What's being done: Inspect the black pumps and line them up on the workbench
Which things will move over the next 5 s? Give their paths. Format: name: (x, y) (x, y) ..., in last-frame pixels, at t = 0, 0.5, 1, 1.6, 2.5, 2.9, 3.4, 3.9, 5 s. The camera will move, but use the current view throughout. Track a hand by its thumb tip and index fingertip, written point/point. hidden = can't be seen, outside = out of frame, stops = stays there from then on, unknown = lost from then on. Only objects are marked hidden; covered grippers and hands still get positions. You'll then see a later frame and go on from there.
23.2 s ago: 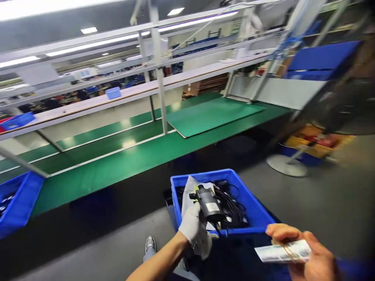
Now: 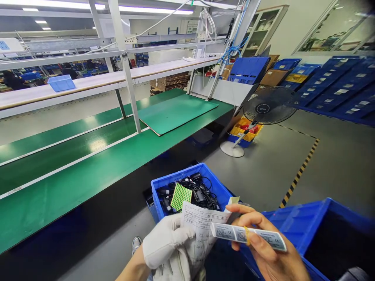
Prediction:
rubber-banded roll of labels: (248, 236) (247, 244) (250, 249) (252, 253) (252, 254) (260, 258) (266, 257) stops
white paper form: (200, 234) (198, 240) (199, 242) (201, 243) (201, 244) (201, 243) (206, 246) (210, 257) (207, 258)
loose white cloth glove: (175, 266) (171, 274) (172, 280) outside outside outside (159, 277) (157, 272) (155, 276)
left hand: (200, 232)/(209, 226) (195, 237)/(206, 229) (194, 241)/(205, 231) (195, 243)/(208, 232) (195, 245)/(207, 235) (187, 238)/(199, 229) (172, 225)/(180, 218) (167, 217)/(173, 211) (164, 217)/(171, 214)
right hand: (244, 226)/(239, 237) (244, 236)/(237, 244) (245, 243)/(240, 247) (248, 245)/(241, 253) (245, 244)/(239, 250) (257, 246)/(250, 255) (275, 249)/(260, 250) (269, 251)/(262, 248) (267, 249)/(260, 248)

